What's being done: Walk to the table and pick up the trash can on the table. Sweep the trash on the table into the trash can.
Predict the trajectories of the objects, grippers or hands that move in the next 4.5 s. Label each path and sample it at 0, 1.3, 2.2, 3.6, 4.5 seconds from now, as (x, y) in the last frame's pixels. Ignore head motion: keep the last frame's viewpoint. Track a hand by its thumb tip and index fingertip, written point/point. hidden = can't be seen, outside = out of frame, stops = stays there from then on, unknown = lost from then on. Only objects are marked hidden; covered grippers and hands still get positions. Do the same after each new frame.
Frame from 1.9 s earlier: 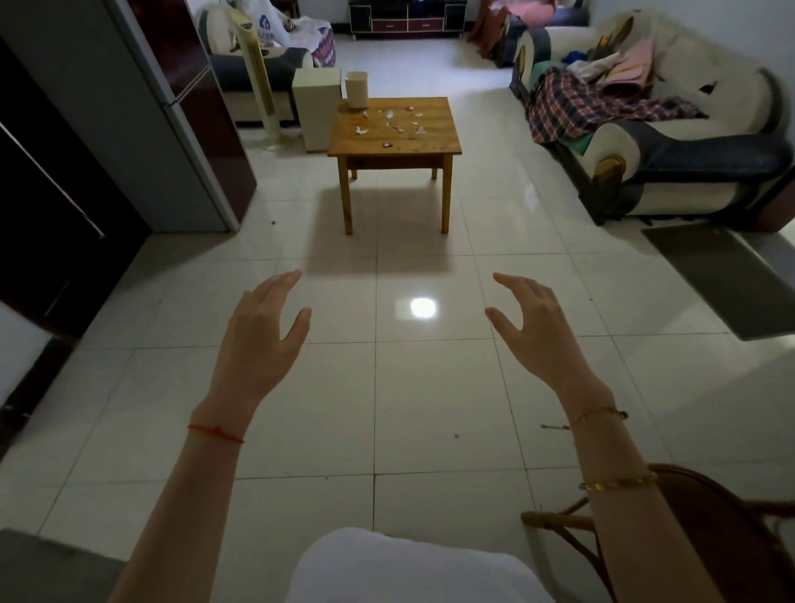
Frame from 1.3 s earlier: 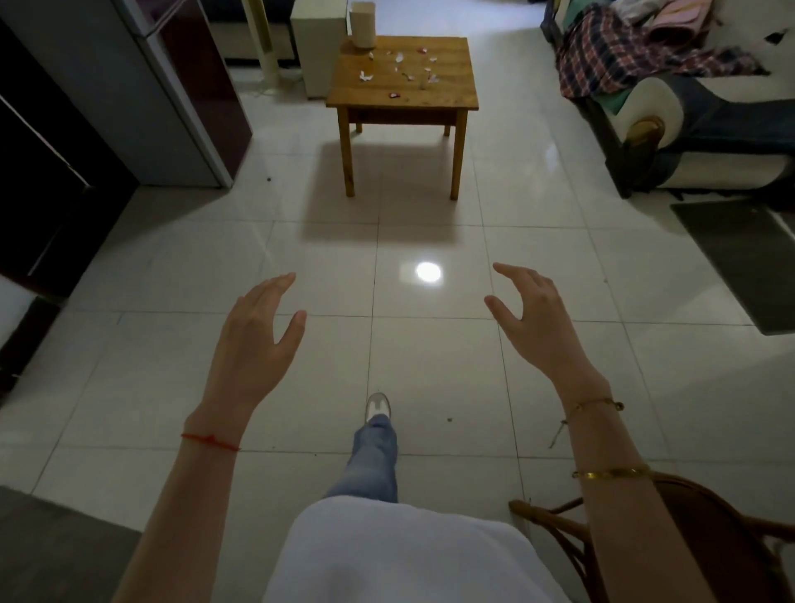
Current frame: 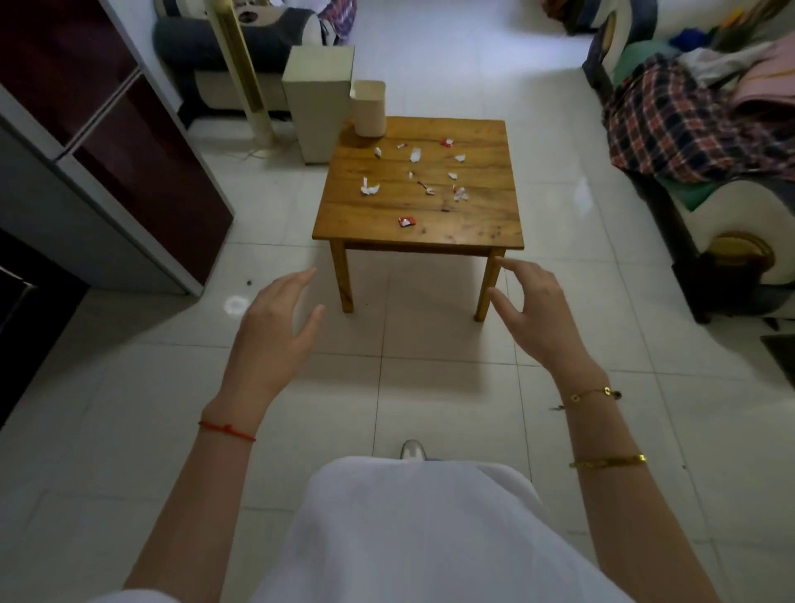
small cream trash can: (369, 108) (369, 108) (367, 101) (364, 163) (399, 273)
left hand: (320, 307)/(312, 268) (352, 59)/(350, 48) (356, 89)/(349, 94) (346, 150)/(338, 154) (381, 264)/(377, 266)
right hand: (491, 291)/(497, 261) (421, 72)/(426, 65) (411, 88)/(413, 85) (414, 146)/(416, 140) (407, 211)/(405, 202)

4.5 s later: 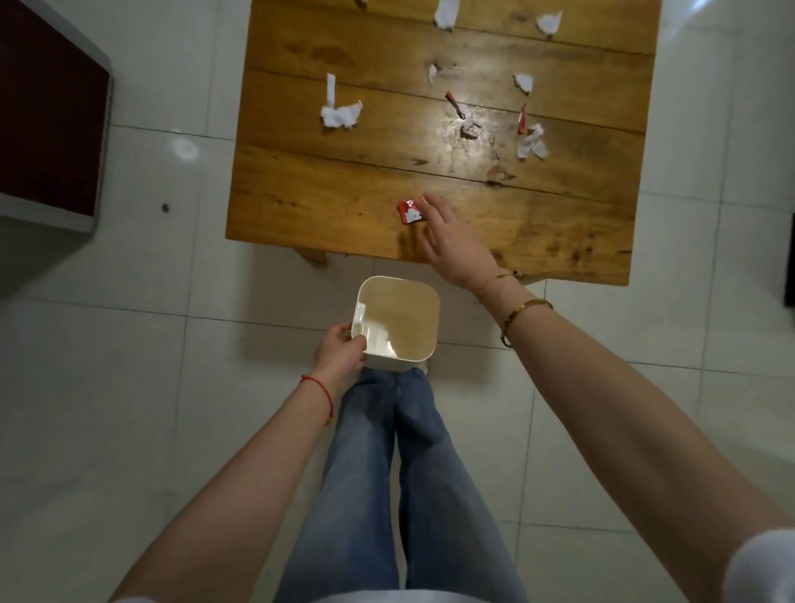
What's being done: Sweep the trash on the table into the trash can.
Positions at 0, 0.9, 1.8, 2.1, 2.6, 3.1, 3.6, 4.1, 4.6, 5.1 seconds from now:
small cream trash can: (396, 322) (409, 300) (479, 291) (476, 293) (461, 293) (424, 287) (385, 295) (352, 283) (343, 271) (346, 281)
red and white candy wrapper: (410, 211) (396, 294) (453, 293) (448, 296) (433, 300) (405, 291) (373, 295) (352, 288) (346, 278) (350, 284)
crumpled white paper scrap: (533, 143) (533, 143) (515, 142) (467, 221) hidden hidden hidden hidden hidden hidden
thin red and white wrapper strip: (455, 104) (455, 104) (455, 104) (455, 104) (455, 104) (444, 109) (398, 198) (355, 281) (348, 269) (359, 273)
L-shaped white paper scrap: (339, 112) (339, 112) (339, 112) (339, 112) (339, 112) (339, 112) (339, 112) (339, 112) (330, 143) (350, 230)
left hand: (362, 344)/(355, 329) (383, 324)/(377, 308) (447, 319)/(431, 307) (446, 322)/(433, 309) (429, 323)/(414, 311) (395, 318)/(384, 301) (358, 323)/(355, 306) (329, 312)/(323, 298) (323, 300)/(315, 287) (333, 305)/(327, 292)
right hand: (422, 234)/(420, 200) (425, 314)/(411, 289) (511, 176)/(518, 143) (483, 262)/(473, 228) (483, 199)/(481, 165) (443, 154)/(447, 121) (396, 308)/(378, 280) (349, 167)/(347, 130) (339, 169)/(328, 138) (358, 288)/(345, 261)

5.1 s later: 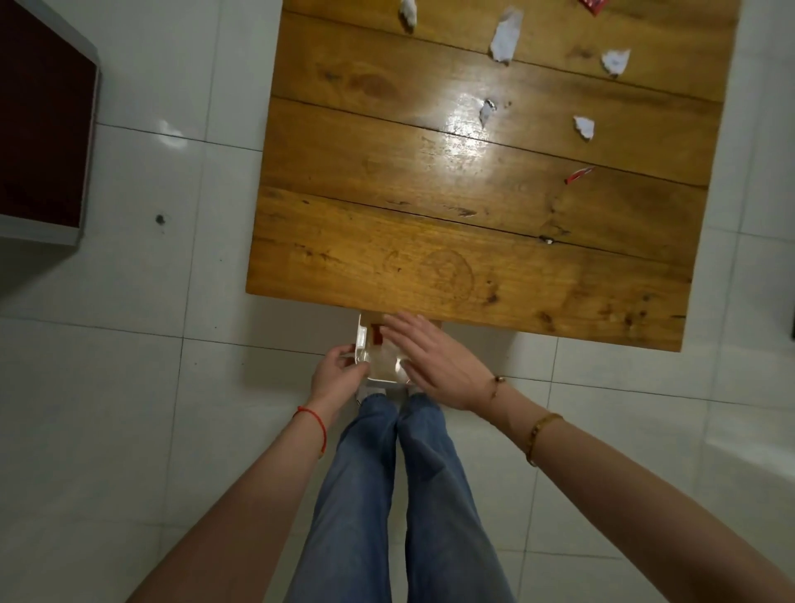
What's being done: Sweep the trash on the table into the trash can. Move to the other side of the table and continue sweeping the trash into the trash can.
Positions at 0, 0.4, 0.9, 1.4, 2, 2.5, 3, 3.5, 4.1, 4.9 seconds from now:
small cream trash can: (388, 353) (419, 353) (441, 351) (443, 366) (492, 373) (525, 365) (535, 376) (624, 452) outside outside
thin red and white wrapper strip: (393, 329) (404, 333) (427, 327) (450, 345) (477, 368) (512, 353) (528, 363) (614, 449) outside outside
L-shaped white paper scrap: (387, 285) (400, 356) (422, 349) (444, 365) (470, 384) (505, 373) (524, 381) (590, 457) hidden hidden
tiny white paper scrap: (486, 112) (486, 112) (471, 134) hidden hidden hidden hidden hidden hidden hidden
thin red wrapper strip: (578, 174) (578, 174) (578, 174) (578, 174) (578, 174) (564, 184) (582, 294) (604, 429) outside outside
left hand: (367, 371)/(357, 351) (387, 367)/(378, 351) (411, 365)/(400, 347) (423, 382)/(412, 366) (464, 395)/(448, 378) (504, 386)/(485, 371) (522, 398)/(503, 381) (587, 485)/(567, 455) outside outside
right hand: (400, 361)/(384, 327) (483, 208)/(490, 172) (463, 171)/(466, 138) (461, 378)/(447, 342) (579, 253)/(589, 216) (571, 219)/(571, 186) (566, 387)/(548, 361) (698, 478)/(697, 438) outside outside

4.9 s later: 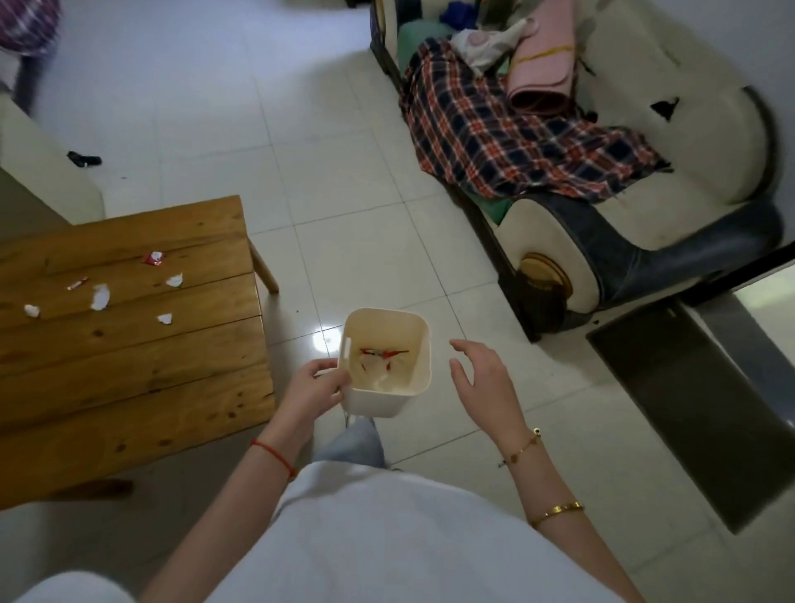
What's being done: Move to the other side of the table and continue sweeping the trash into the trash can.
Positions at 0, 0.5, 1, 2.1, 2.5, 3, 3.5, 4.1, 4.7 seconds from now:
small cream trash can: (385, 359) (361, 238) (302, 174) (264, 226) (272, 258) (270, 267) (268, 267) (267, 270) (273, 252)
thin red and white wrapper strip: (370, 352) (348, 239) hidden (265, 238) hidden hidden hidden hidden hidden
L-shaped white paper scrap: hidden (354, 249) hidden (273, 234) hidden hidden hidden hidden hidden
thin red wrapper strip: (393, 353) (366, 240) (304, 181) (264, 233) (272, 265) (268, 274) (266, 276) (265, 279) (270, 258)
ragged white paper scrap: (174, 281) (174, 281) (174, 281) (174, 281) (167, 278) (216, 288) hidden hidden hidden
triangular white paper scrap: (164, 320) (164, 320) (164, 320) (164, 320) (164, 320) (164, 320) (164, 320) (199, 303) hidden
left hand: (350, 377)/(345, 364) (336, 245)/(331, 248) (282, 183)/(282, 189) (277, 238)/(281, 237) (284, 266)/(288, 273) (283, 275)/(281, 283) (278, 277)/(277, 285) (277, 280)/(275, 286) (286, 259)/(282, 266)
right hand: (453, 360)/(451, 342) (408, 221)/(405, 213) (337, 139)/(330, 136) (206, 209)/(188, 214) (189, 253)/(163, 258) (233, 261)/(219, 272) (205, 270)/(182, 279) (214, 281)/(198, 294) (259, 238)/(245, 247)

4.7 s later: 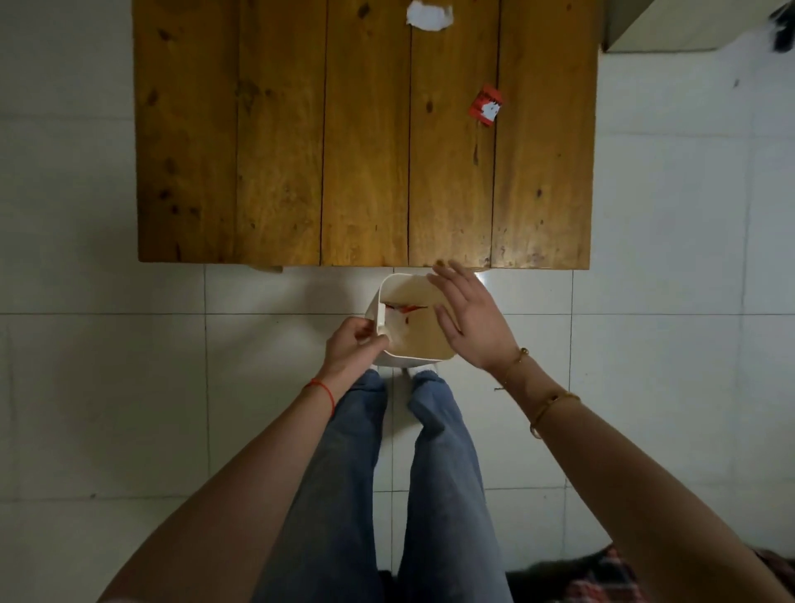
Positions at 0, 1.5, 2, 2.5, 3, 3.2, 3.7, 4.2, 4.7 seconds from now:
small cream trash can: (412, 320) (503, 310) (570, 322) (778, 287) outside outside outside outside outside
L-shaped white paper scrap: hidden hidden (544, 335) (736, 297) outside outside outside hidden hidden
red and white candy wrapper: (488, 106) hidden (528, 308) (634, 265) outside outside outside outside outside
left hand: (386, 340)/(381, 326) (490, 335)/(476, 330) (539, 361)/(521, 347) (754, 313)/(687, 287) outside outside outside outside outside
right hand: (437, 304)/(432, 275) (527, 328)/(506, 311) (661, 327)/(652, 288) outside outside outside outside outside outside

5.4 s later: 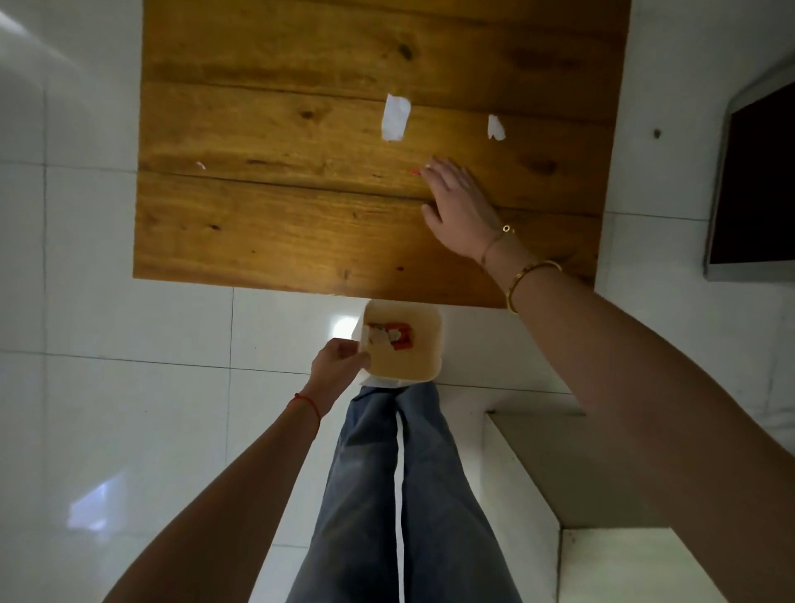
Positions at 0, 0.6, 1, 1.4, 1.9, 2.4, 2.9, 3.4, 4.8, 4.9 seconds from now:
small cream trash can: (401, 342) (387, 337) (394, 334) (394, 332) (405, 340) (422, 337) (425, 340) (425, 342) (484, 415) (498, 423)
red and white candy wrapper: (399, 336) (394, 326) (390, 323) (391, 319) (410, 331) (422, 325) (424, 329) (423, 333) (488, 401) (504, 409)
short red and white wrapper strip: (421, 169) (407, 279) (399, 345) (399, 342) (412, 352) (426, 344) (427, 349) (425, 353) (486, 393) (498, 395)
rectangular white paper scrap: (395, 118) (395, 118) (395, 118) (388, 191) (397, 338) (410, 330) (411, 336) (409, 342) (455, 395) (466, 398)
small white paper wad: (496, 128) (496, 128) (496, 128) (496, 128) (496, 128) (492, 124) (447, 222) (431, 237) hidden hidden
left hand: (371, 361)/(365, 352) (367, 347)/(360, 340) (365, 349)/(358, 340) (366, 347)/(358, 337) (381, 352)/(371, 345) (394, 347)/(389, 342) (396, 351)/(392, 346) (395, 361)/(391, 351) (400, 470)/(397, 437) (407, 474)/(401, 436)
right hand: (426, 202)/(424, 165) (407, 335)/(392, 322) (399, 174)/(398, 134) (396, 226)/(388, 199) (420, 322)/(408, 293) (481, 173)/(495, 134) (445, 273)/(443, 239) (436, 258)/(435, 219) (543, 462)/(546, 414) (557, 476)/(560, 426)

